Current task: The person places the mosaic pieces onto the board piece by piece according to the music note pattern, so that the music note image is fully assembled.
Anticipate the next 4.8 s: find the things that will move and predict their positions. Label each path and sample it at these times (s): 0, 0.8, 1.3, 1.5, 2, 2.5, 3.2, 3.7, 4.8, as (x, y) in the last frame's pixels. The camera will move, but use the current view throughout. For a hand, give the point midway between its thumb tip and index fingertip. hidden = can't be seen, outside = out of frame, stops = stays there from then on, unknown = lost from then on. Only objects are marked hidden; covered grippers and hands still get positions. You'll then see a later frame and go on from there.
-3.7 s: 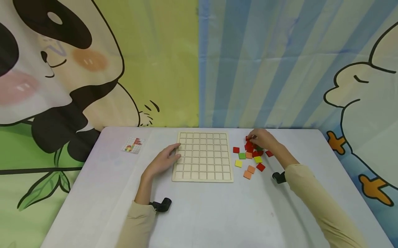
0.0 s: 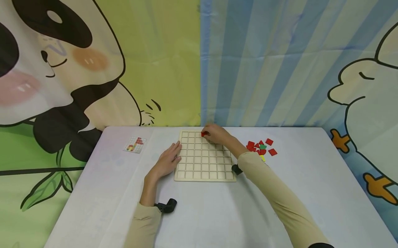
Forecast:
red square tile: (239, 149) (239, 149) (239, 149) (239, 149) (239, 149) (238, 148) (220, 143) (206, 141) (205, 140)
right hand: (201, 136) (202, 137) (229, 165) (238, 166) (242, 155) (238, 155) (217, 147) (204, 144) (228, 146)

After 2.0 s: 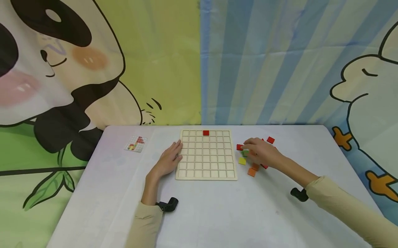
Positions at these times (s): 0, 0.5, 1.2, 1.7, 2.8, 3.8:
red square tile: (240, 147) (239, 147) (221, 142) (207, 140) stops
right hand: (243, 154) (240, 154) (218, 146) (205, 143) (229, 144) (262, 152)

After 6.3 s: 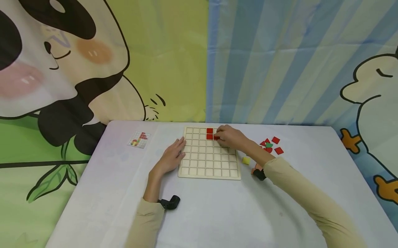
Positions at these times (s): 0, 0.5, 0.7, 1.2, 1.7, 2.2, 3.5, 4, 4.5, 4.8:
red square tile: (279, 151) (279, 151) (279, 151) (279, 151) (279, 152) (267, 140) (209, 144) stops
right hand: (215, 140) (245, 153) (260, 154) (277, 155) (278, 158) (265, 145) (207, 146) (208, 146) (234, 164) (255, 174)

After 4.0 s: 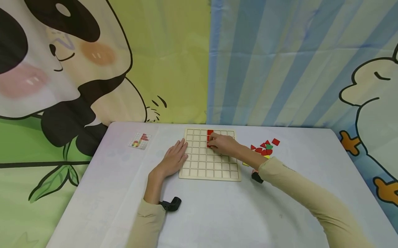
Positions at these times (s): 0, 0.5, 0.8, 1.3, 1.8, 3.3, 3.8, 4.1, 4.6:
red square tile: (270, 166) (270, 166) (270, 166) (270, 166) (269, 167) (226, 150) (217, 144) stops
right hand: (208, 148) (235, 165) (255, 175) (273, 173) (270, 176) (224, 154) (216, 149) (218, 148) (265, 155)

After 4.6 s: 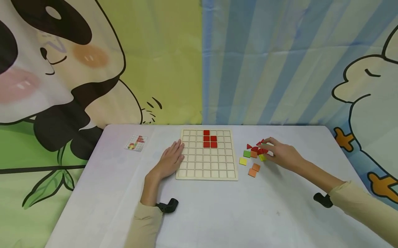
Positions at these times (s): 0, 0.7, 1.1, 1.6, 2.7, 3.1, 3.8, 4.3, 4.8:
red square tile: (271, 139) (270, 139) (269, 137) (233, 145) (221, 145) stops
right hand: (261, 153) (270, 143) (268, 140) (233, 147) (225, 147) (250, 161) (261, 151) (262, 140) (260, 138)

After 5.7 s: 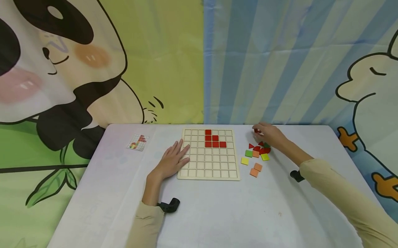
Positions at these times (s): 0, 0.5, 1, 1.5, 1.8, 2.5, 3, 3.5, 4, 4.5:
red triangle tile: (256, 130) (220, 132) (214, 132) stops
red triangle tile: (251, 146) (251, 146) (251, 146) (251, 146) (251, 146) (251, 146) (251, 146) (251, 145) (250, 144) (238, 141)
right hand: (252, 133) (218, 134) (212, 134) (211, 134) (223, 144) (266, 159) (253, 153) (249, 149) (247, 150) (233, 146)

